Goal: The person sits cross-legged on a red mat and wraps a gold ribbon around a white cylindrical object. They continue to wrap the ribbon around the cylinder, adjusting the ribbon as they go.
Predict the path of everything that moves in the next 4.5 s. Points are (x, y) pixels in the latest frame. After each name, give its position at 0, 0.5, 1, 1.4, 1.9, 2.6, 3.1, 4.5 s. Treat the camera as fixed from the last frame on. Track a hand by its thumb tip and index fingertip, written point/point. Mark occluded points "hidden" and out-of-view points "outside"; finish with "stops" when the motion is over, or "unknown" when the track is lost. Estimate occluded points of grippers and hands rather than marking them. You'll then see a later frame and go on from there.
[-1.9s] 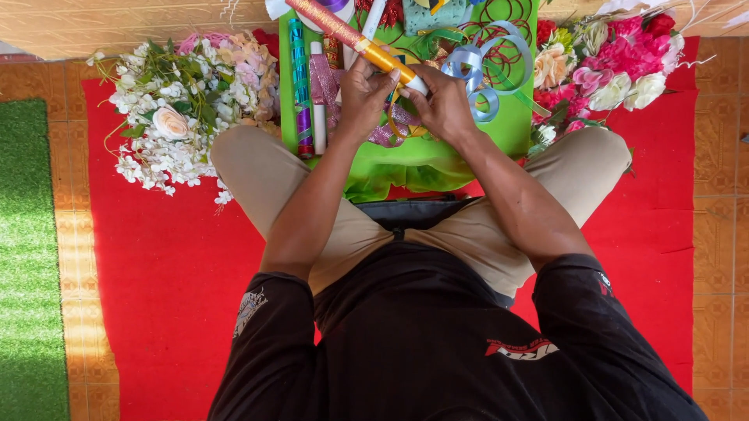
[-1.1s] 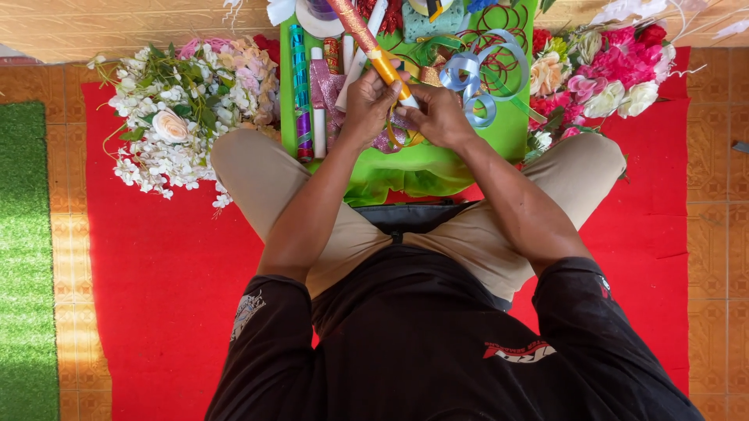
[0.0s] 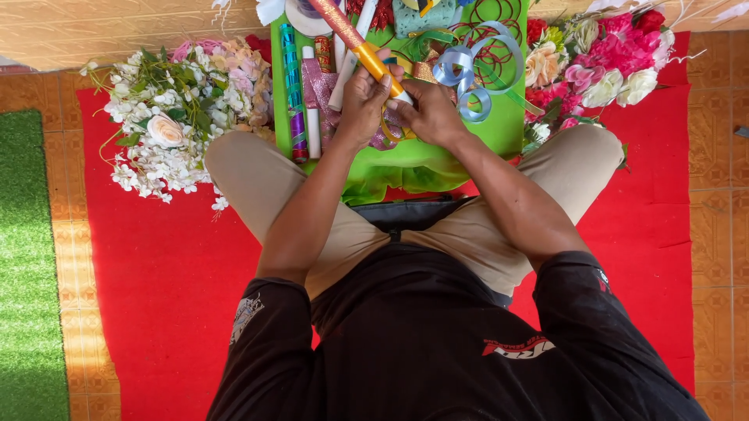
white cylindrical tube: (360, 48) (350, 54) (351, 57) (347, 57) (349, 58) (355, 46) (351, 46) (344, 44)
gold satin ribbon: (379, 70) (373, 80) (373, 90) (372, 88) (371, 80) (380, 68) stops
copper-gold glitter ribbon: (336, 21) (324, 26) (331, 27) (323, 29) (322, 30) (323, 22) (319, 23) (309, 22)
left hand: (389, 76)/(387, 51) (361, 62)/(374, 51) (367, 60)/(375, 73) (364, 62)/(372, 73) (373, 65)/(378, 71) (388, 75)/(382, 49) stops
right hand: (389, 102)/(390, 101) (377, 109)/(378, 96) (379, 117)/(378, 114) (380, 111)/(388, 113) (386, 109)/(392, 104) (391, 91)/(398, 80) (390, 87)/(411, 67) (396, 88)/(408, 67)

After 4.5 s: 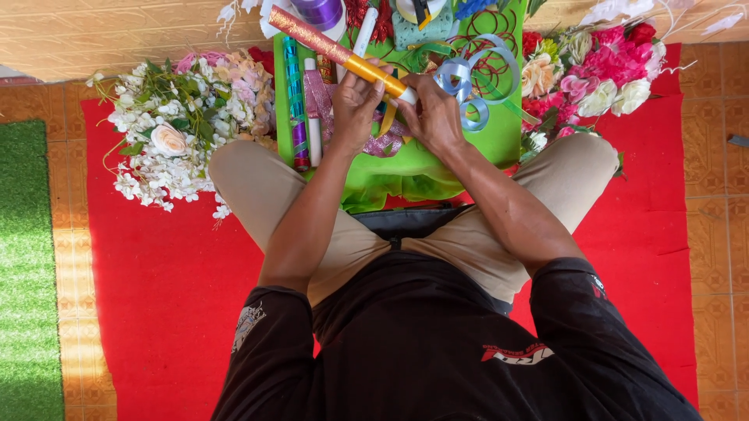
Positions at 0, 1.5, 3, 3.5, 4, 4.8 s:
white cylindrical tube: (344, 57) (352, 55) (357, 58) (362, 57) (381, 42) (357, 64)
gold satin ribbon: (379, 78) (378, 82) (379, 85) (383, 84) (397, 71) (375, 90)
copper-gold glitter ribbon: (310, 36) (326, 29) (337, 31) (340, 31) (368, 21) (338, 39)
left hand: (384, 84)/(379, 60) (382, 81)/(376, 65) (372, 79)/(372, 58) (377, 78)/(373, 54) (364, 73)/(357, 67) (345, 68)/(358, 56)
right hand: (395, 98)/(406, 79) (387, 106)/(397, 90) (386, 110)/(388, 91) (385, 106)/(391, 92) (395, 95)/(400, 84) (391, 114)/(389, 124)

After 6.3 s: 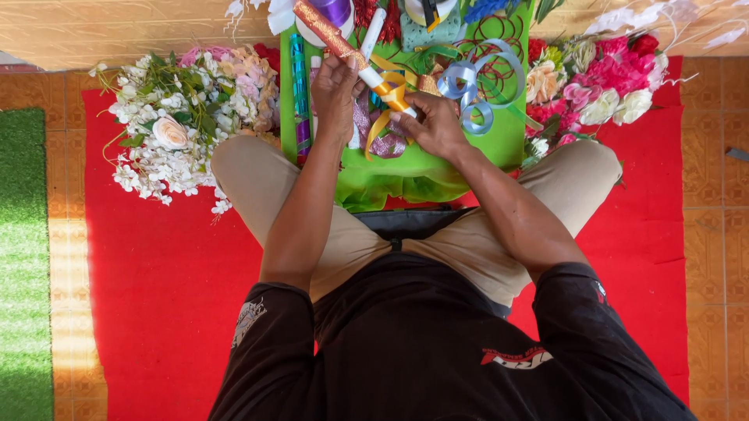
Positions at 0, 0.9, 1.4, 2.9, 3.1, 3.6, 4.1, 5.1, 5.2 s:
white cylindrical tube: (356, 62) (373, 58) (369, 60) (392, 49) (393, 49) (389, 50) (384, 52) (389, 63) (389, 64)
gold satin ribbon: (391, 97) (392, 89) (388, 93) (433, 136) stops
copper-gold glitter ribbon: (329, 35) (353, 37) (351, 45) (392, 47) (388, 43) (380, 40) stops
left hand: (355, 61)/(351, 57) (370, 69)/(359, 51) (370, 67)/(349, 40) (362, 23)/(366, 11) (362, 28)/(359, 10) (365, 26)/(362, 9) (357, 29)/(354, 15) (377, 46)/(384, 26) (376, 46)/(384, 28)
right hand: (392, 114)/(395, 110) (398, 100)/(400, 92) (397, 103)/(403, 88) (407, 88)/(408, 78) (407, 89)/(409, 78) (407, 90)/(410, 78) (404, 93)/(412, 79) (402, 105)/(406, 62) (402, 105)/(405, 62)

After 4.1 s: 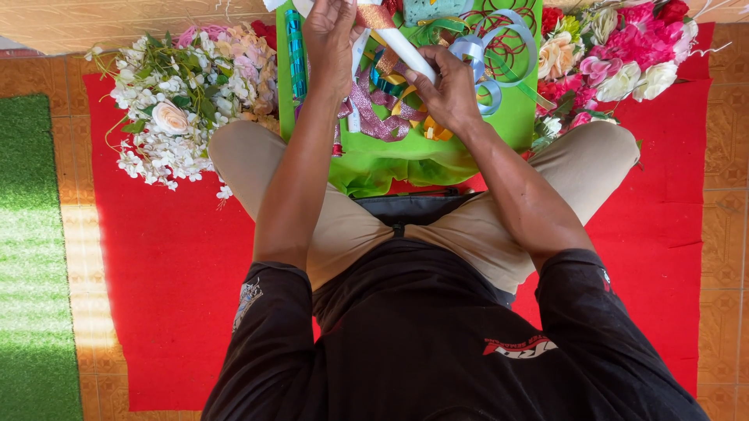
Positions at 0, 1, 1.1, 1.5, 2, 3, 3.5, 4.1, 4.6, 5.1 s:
white cylindrical tube: (384, 28) (390, 40) (389, 41) (389, 44) (389, 45) (384, 44) (380, 40) (398, 23) (388, 29) (387, 25)
left hand: (355, 3)/outside (376, 22)/outside (375, 21)/(383, 1) (376, 20)/(383, 4) (377, 28)/(386, 19) (387, 46)/(378, 19) (390, 51)/(384, 34) (400, 26)/(397, 7) (392, 37)/(392, 14) (396, 35)/(388, 20)
right hand: (406, 72)/(414, 56) (404, 85)/(407, 39) (404, 85)/(407, 38) (403, 85)/(407, 39) (405, 87)/(405, 40) (402, 82)/(410, 38) (404, 76)/(403, 44) (405, 72)/(421, 24) (410, 70)/(409, 32) (411, 67)/(409, 28)

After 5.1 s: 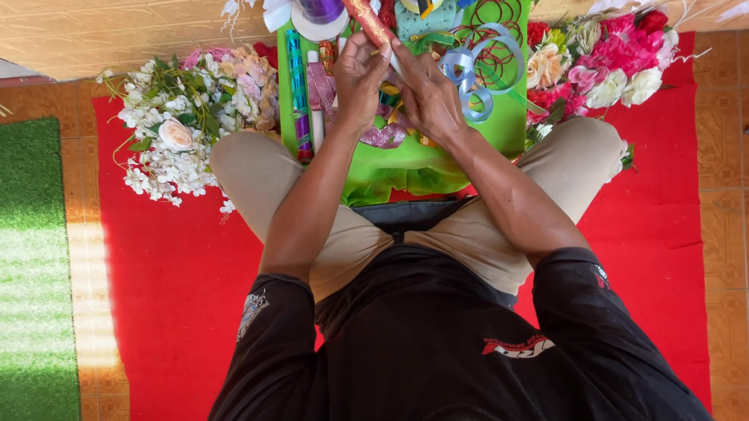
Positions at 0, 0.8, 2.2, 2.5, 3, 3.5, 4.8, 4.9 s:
white cylindrical tube: (382, 40) (382, 46) (378, 57) (376, 57) (371, 55) (369, 57) (373, 65) (372, 64)
copper-gold glitter ribbon: (370, 23) (369, 25) (368, 37) (364, 36) (359, 34) (355, 37) (361, 47) (359, 46)
left hand: (390, 49)/(383, 36) (389, 52)/(388, 43) (382, 65)/(380, 58) (380, 66)/(379, 57) (377, 61)/(375, 50) (378, 61)/(378, 48) (378, 67)/(378, 46) (378, 67)/(377, 47)
right hand: (406, 79)/(402, 42) (401, 82)/(399, 44) (391, 104)/(392, 57) (391, 99)/(388, 58) (386, 97)/(387, 58) (384, 95)/(384, 56) (396, 102)/(385, 65) (395, 102)/(384, 64)

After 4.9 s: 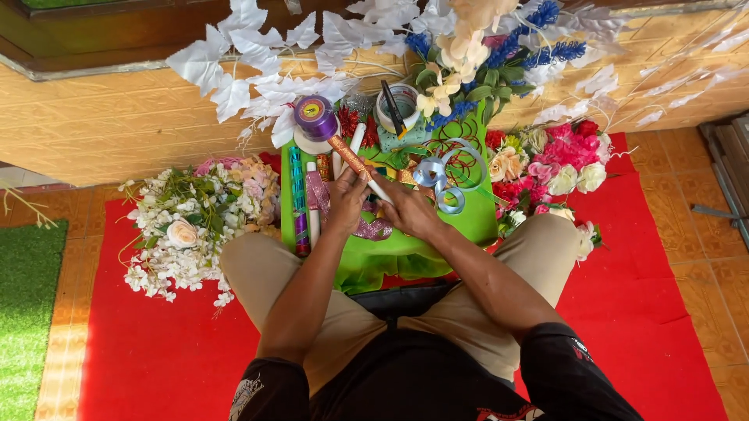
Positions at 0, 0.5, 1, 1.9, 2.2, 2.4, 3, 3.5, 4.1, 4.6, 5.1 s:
left hand: (366, 173)/(365, 158) (370, 174)/(370, 161) (372, 172)/(366, 153) (371, 171)/(365, 154) (371, 172)/(365, 154) (368, 172)/(364, 152) (369, 173)/(362, 150) (368, 172)/(362, 149) (371, 172)/(365, 152) (359, 165)/(356, 148) (347, 160)/(345, 149)

